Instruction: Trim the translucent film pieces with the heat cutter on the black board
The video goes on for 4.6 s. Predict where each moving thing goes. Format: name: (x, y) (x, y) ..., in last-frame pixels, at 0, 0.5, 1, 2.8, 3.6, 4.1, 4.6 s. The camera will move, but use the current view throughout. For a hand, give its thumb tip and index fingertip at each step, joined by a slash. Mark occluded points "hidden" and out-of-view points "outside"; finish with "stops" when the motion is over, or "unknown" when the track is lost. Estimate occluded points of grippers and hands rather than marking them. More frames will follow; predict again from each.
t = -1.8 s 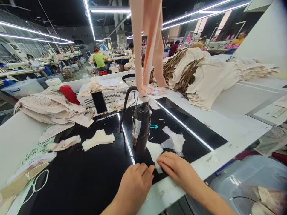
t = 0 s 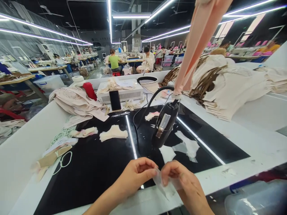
translucent film piece: (165, 184) (134, 180) (127, 177) (131, 169) (124, 165) stops
translucent film piece: hidden hidden hidden (191, 150) (145, 182) (136, 172) (133, 172)
left hand: (159, 169)/(157, 169) (133, 167)/(129, 172) (123, 165)/(118, 169) (126, 167)/(132, 163) (144, 187)/(139, 190) (126, 168)/(121, 178) (121, 164)/(115, 178)
right hand: (181, 171)/(165, 179) (147, 171)/(146, 174) (140, 175)/(139, 181) (197, 147)/(195, 153) (148, 170)/(149, 178) (152, 164)/(154, 176) (150, 165)/(157, 184)

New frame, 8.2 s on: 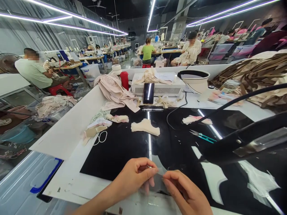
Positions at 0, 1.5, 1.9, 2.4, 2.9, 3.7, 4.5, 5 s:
black handheld heat cutter: (251, 140) (251, 140) (251, 140) (251, 140) (230, 140) (205, 139) (200, 134) (195, 132)
translucent film piece: (157, 181) (154, 166) (157, 165) (157, 165) (162, 170) stops
left hand: (159, 171)/(158, 174) (148, 162)/(151, 165) (155, 168)/(158, 167) (159, 172)/(158, 166) (165, 178)/(161, 166) stops

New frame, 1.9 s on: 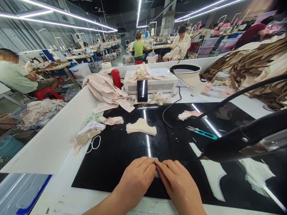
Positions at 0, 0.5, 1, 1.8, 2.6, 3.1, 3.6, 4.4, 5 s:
black handheld heat cutter: (249, 139) (249, 139) (227, 139) (202, 138) (196, 132) (191, 131) (256, 164) (260, 168) (264, 167)
translucent film piece: (156, 166) (156, 166) (161, 171) (162, 171) (162, 171) (163, 171) (161, 171) (154, 165) (153, 165)
left hand: (154, 170)/(157, 168) (158, 174)/(157, 167) (165, 180)/(160, 167) (165, 180)/(160, 168) (165, 180)/(160, 168) (165, 180)/(160, 168) (162, 180)/(160, 169) (175, 193)/(173, 180) (175, 191)/(174, 180)
right hand: (160, 168)/(155, 162) (166, 171)/(159, 164) unknown

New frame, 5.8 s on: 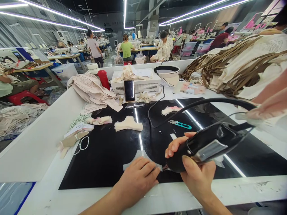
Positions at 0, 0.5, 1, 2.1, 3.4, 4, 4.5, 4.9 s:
black handheld heat cutter: (206, 147) (181, 141) (155, 138) (151, 137) (175, 135) (173, 136) (180, 134) (170, 133)
translucent film piece: (142, 158) (142, 160) (135, 165) (134, 166) (140, 165) (141, 165) (143, 164) (142, 167)
left hand: (160, 179)/(160, 169) (127, 170)/(130, 163) (128, 169)/(129, 166) (127, 170)/(130, 164) (135, 175)/(142, 161) (140, 184)/(144, 157) (141, 185)/(144, 156) (141, 186)/(143, 158)
right hand: (183, 153)/(187, 137) (156, 156)/(160, 138) (135, 153)/(140, 134) (132, 150)/(137, 136) (154, 147)/(159, 131) (152, 148)/(157, 133) (159, 146)/(164, 131) (148, 146)/(154, 131)

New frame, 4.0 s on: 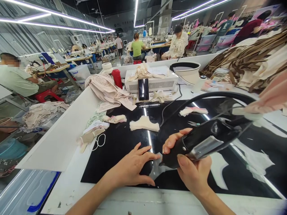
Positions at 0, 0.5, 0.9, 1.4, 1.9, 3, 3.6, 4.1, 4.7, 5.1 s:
black handheld heat cutter: (204, 140) (215, 138) (200, 137) (203, 146) (200, 153) (211, 127) (202, 127) (201, 128) (207, 135) (220, 145)
translucent film piece: (157, 167) (159, 167) (158, 169) (157, 172) (154, 174) (154, 157) (155, 160) stops
left hand: (157, 187)/(160, 159) (158, 188)/(160, 158) (158, 189)/(159, 160) (158, 189)/(159, 159) (158, 189)/(162, 156) (161, 169)/(158, 150) (164, 177)/(160, 149) (164, 177)/(160, 150) (164, 178)/(161, 148) (164, 179)/(162, 148)
right hand: (177, 152)/(181, 135) (187, 150)/(190, 133) (172, 149)/(177, 132) (173, 155)/(177, 139) (166, 162)/(173, 147) (182, 137)/(190, 123) (176, 138)/(183, 123) (176, 138)/(184, 124) (178, 144)/(184, 131) (189, 157)/(192, 136)

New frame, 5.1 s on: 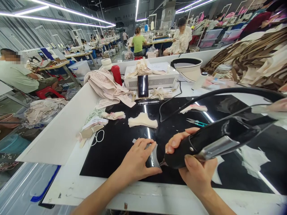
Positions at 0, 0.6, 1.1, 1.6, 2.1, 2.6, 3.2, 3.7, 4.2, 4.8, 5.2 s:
black handheld heat cutter: (215, 141) (221, 136) (219, 131) (211, 132) (217, 139) (216, 141) (218, 151) (235, 128) (210, 124) (211, 124) (215, 122)
translucent film piece: (153, 155) (157, 150) (160, 150) (159, 152) (161, 157) (161, 158) (160, 159) stops
left hand: (161, 174)/(159, 145) (156, 160)/(159, 151) (156, 156)/(161, 158) (156, 159)/(160, 160) (160, 177)/(165, 163) (161, 185)/(166, 163) (161, 183)/(167, 162) (165, 175)/(167, 152) (163, 174)/(164, 149) stops
right hand: (184, 152)/(188, 133) (191, 146)/(197, 130) (189, 138)/(198, 124) (179, 141)/(188, 127) (185, 150)/(191, 131) (183, 149)/(189, 134) (186, 161)/(190, 139) (202, 134)/(210, 122) (185, 132)/(193, 120) (186, 132)/(194, 120) (186, 129)/(195, 118)

